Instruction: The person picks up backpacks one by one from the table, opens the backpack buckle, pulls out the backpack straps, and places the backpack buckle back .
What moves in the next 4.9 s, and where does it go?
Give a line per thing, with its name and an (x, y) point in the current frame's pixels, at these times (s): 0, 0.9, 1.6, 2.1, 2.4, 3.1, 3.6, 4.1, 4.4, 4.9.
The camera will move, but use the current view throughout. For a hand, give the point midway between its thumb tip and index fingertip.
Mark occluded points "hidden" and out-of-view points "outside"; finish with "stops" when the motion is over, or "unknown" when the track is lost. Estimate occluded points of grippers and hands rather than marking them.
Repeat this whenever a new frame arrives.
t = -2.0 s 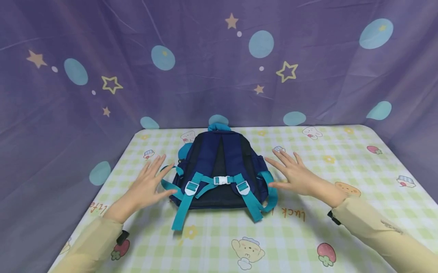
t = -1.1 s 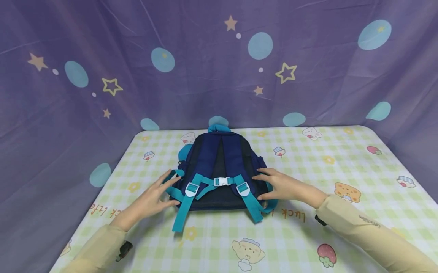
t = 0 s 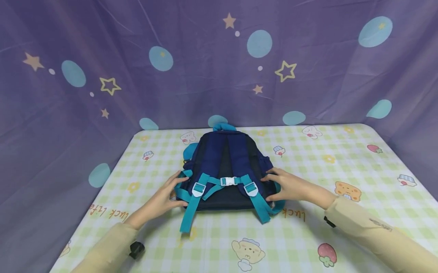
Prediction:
navy backpack with teal straps: (228, 168) (242, 167) (253, 167) stops
white pronged buckle: (226, 181) (242, 181) (253, 181) (254, 181) stops
left hand: (184, 191) (201, 189) (212, 189) (212, 188) (215, 188) (213, 179) (228, 174) (242, 176) (247, 178) (251, 179)
right hand: (258, 191) (275, 192) (287, 192) (287, 191) (289, 191) (291, 182) (279, 175) (268, 177) (264, 178) (261, 178)

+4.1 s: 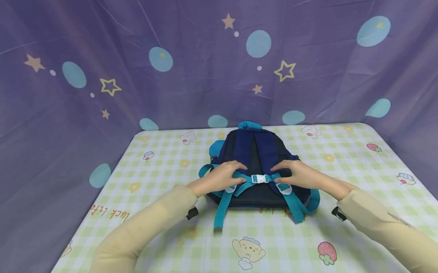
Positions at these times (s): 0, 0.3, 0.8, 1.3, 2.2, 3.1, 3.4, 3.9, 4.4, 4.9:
white pronged buckle: (256, 179) (256, 179) (257, 178) (256, 179) (254, 173) (255, 174) (255, 173) (252, 172) (247, 166) (246, 165)
left hand: (242, 175) (247, 177) (251, 178) (252, 182) (251, 176) (251, 176) (251, 176) (248, 173) (243, 169) (242, 168)
right hand: (268, 176) (263, 177) (261, 177) (258, 181) (256, 175) (255, 177) (255, 177) (258, 175) (268, 178) (271, 181)

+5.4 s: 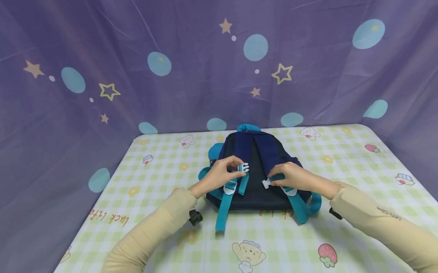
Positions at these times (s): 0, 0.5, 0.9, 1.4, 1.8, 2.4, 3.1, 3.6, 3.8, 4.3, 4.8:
right hand: (264, 182) (258, 175) (252, 172) (248, 172) (249, 174) (250, 174) (248, 174) (252, 174) (252, 174) (249, 173) (252, 173)

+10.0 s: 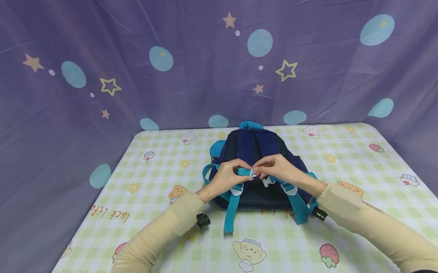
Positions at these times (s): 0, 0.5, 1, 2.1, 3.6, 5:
left hand: (247, 174) (247, 174) (245, 174) (245, 178) (245, 179) (237, 181)
right hand: (249, 169) (250, 171) (251, 173) (251, 174) (251, 175) (256, 175)

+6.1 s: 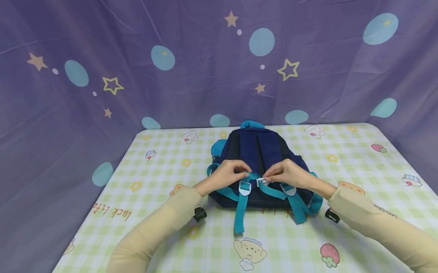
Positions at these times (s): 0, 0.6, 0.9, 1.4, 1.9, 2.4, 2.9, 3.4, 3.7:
left hand: (246, 174) (254, 177) (253, 180) (249, 180) (244, 180) (236, 175) (232, 171) stops

